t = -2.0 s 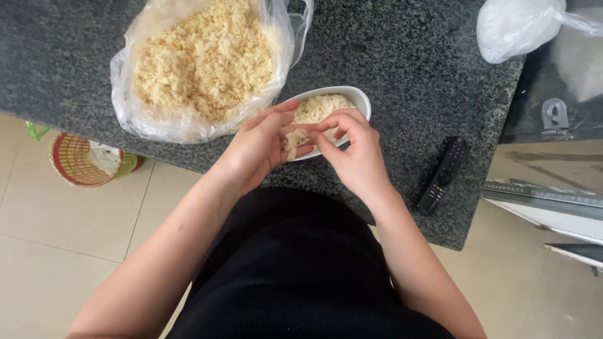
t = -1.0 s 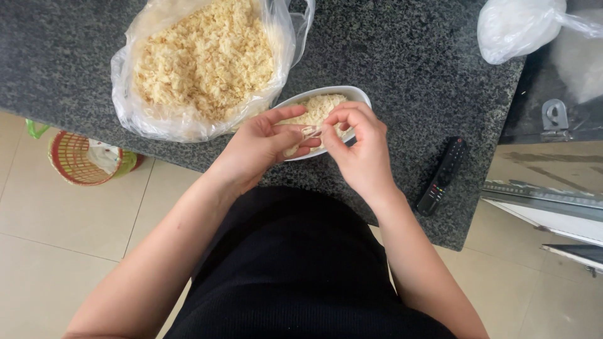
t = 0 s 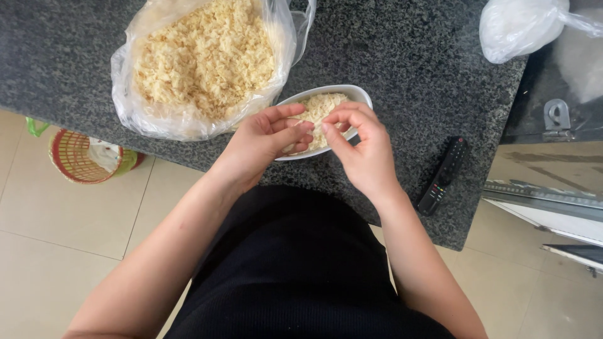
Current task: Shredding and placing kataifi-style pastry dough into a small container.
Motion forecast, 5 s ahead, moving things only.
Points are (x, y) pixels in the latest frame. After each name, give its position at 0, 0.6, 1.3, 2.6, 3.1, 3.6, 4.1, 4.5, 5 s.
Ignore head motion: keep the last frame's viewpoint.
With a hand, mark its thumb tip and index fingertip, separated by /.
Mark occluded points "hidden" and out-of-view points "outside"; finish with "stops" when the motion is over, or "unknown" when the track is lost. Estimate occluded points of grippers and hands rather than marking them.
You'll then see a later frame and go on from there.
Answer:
small clump of pale shredded dough: (301, 134) (292, 129) (297, 132) (299, 139) (301, 140) (288, 134) (296, 135) (291, 133) (289, 142)
left hand: (302, 128)/(303, 111) (299, 129)/(301, 114) (297, 137)/(302, 108) (305, 138)/(304, 140) (307, 143)/(302, 142) (300, 130)/(299, 134) (304, 137)/(303, 138) (301, 131)/(300, 134) (283, 110)/(301, 115)
right hand: (325, 127)/(329, 124) (334, 122)/(338, 115) (322, 131)/(321, 125) (316, 136)/(319, 128) (314, 138)/(318, 138) (328, 131)/(328, 123) (323, 133)/(323, 127) (326, 126)/(327, 125) (319, 130)/(322, 129)

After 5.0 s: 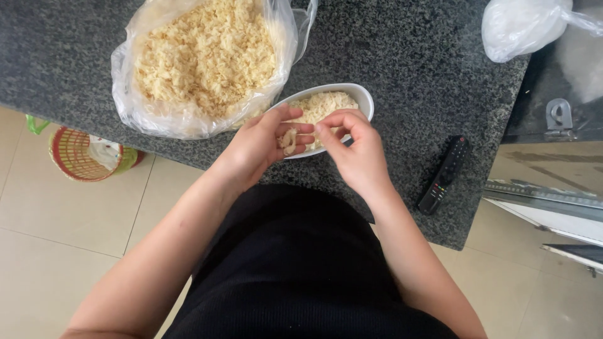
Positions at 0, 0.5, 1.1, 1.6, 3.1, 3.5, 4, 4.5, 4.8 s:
small clump of pale shredded dough: (289, 140) (300, 129) (310, 128) (310, 131) (298, 134) (296, 132) (284, 128) (299, 132) (298, 132)
left hand: (283, 108)/(301, 114) (299, 123)/(309, 106) (309, 129)/(314, 129) (304, 127)/(309, 130) (309, 136)/(300, 137) (306, 136)/(303, 137) (305, 125)/(302, 125) (309, 138)/(308, 141) (308, 136)/(307, 140)
right hand: (319, 129)/(322, 128) (305, 141)/(312, 136) (321, 127)/(317, 119) (321, 133)/(325, 132) (313, 137)/(316, 132) (331, 126)/(331, 128) (336, 123)/(335, 122) (333, 127)/(332, 128) (330, 125)/(329, 127)

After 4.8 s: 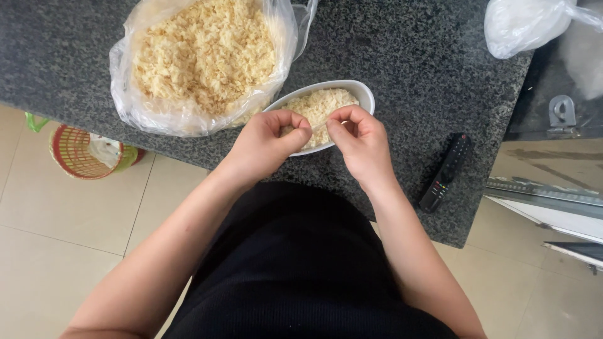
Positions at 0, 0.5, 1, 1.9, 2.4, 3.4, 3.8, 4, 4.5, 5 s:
small clump of pale shredded dough: (298, 129) (300, 130) (279, 127) (305, 130) (311, 129) (312, 126) (303, 127) (310, 126) stops
left hand: (309, 133)/(308, 137) (307, 135)/(307, 139) (306, 127)/(294, 134) (306, 136)/(311, 103) (306, 130)/(305, 109) (309, 125)/(308, 131) (308, 124)/(308, 131) (314, 128)/(312, 132) (309, 122)/(310, 125) (305, 121)/(308, 125)
right hand: (331, 123)/(330, 124) (332, 122)/(331, 120) (331, 121)/(336, 120) (310, 136)/(315, 130) (315, 136)/(320, 131) (322, 131)/(322, 127) (332, 121)/(329, 119) (326, 126)/(322, 124) (326, 129)/(326, 131) (323, 132)/(331, 123)

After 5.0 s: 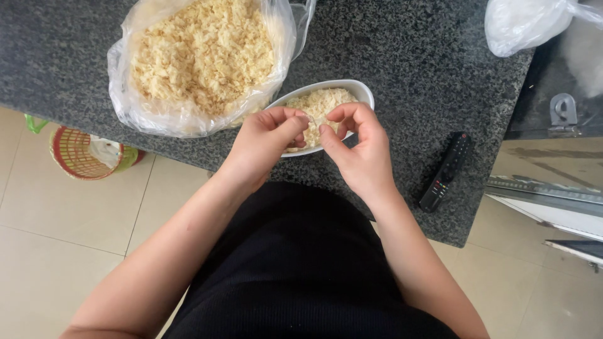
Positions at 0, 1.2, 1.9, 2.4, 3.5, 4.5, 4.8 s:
small clump of pale shredded dough: (308, 123) (290, 122) (301, 126) (307, 131) (298, 121) (301, 127) (307, 128)
left hand: (304, 119)/(307, 123) (297, 119)/(303, 119) (295, 127)/(299, 98) (302, 128)/(294, 99) (301, 132)/(297, 100) (299, 129)/(297, 101) (295, 122)/(298, 98)
right hand: (322, 130)/(330, 122) (336, 116)/(344, 119) (308, 140)/(310, 128) (315, 133)/(322, 129) (329, 124)/(333, 123) (325, 128)/(331, 126) (320, 128)/(325, 125)

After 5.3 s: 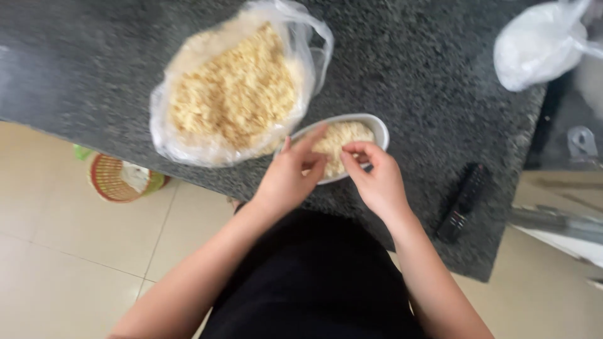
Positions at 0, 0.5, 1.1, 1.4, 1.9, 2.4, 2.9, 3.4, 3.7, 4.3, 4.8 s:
larger clump of pale shredded dough: hidden hidden (202, 109) (206, 110) (200, 98) (223, 96) (231, 112) (244, 107) (309, 151) (320, 167) (319, 159)
left hand: (323, 166)/(324, 126) (252, 114)/(249, 105) (209, 116)/(196, 98) (222, 121)/(201, 94) (195, 96)/(193, 99) (203, 89)/(214, 84) (217, 100)/(240, 97) (227, 88)/(263, 86) (302, 134)/(327, 134) (328, 182)/(336, 180) (329, 158)/(337, 157)
right hand: (344, 156)/(344, 150) (339, 168)/(373, 131) (332, 177)/(378, 136) (332, 178)/(378, 138) (333, 177)/(377, 137) (333, 177)/(375, 137) (334, 176)/(372, 138) (339, 158)/(351, 135) (329, 152)/(335, 129) (327, 163)/(329, 137) (338, 160)/(337, 155)

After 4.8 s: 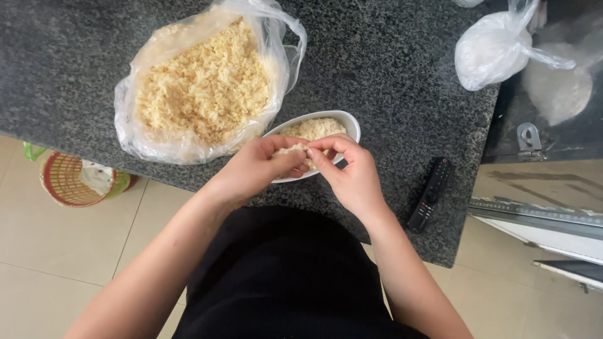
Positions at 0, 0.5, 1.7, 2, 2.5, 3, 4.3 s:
larger clump of pale shredded dough: (292, 153) (289, 153) (287, 162) (280, 154) (285, 158) (288, 163) (291, 152)
left hand: (302, 153)/(311, 151) (296, 148)/(304, 151) (301, 164)/(299, 169) (291, 151)/(297, 153) (283, 136)/(303, 145) (292, 142)/(307, 149) (296, 154)/(303, 141)
right hand: (312, 154)/(311, 149) (327, 142)/(329, 140) (305, 164)/(307, 157) (322, 146)/(323, 145) (318, 148)/(321, 142) (328, 146)/(335, 141) (318, 153)/(319, 148)

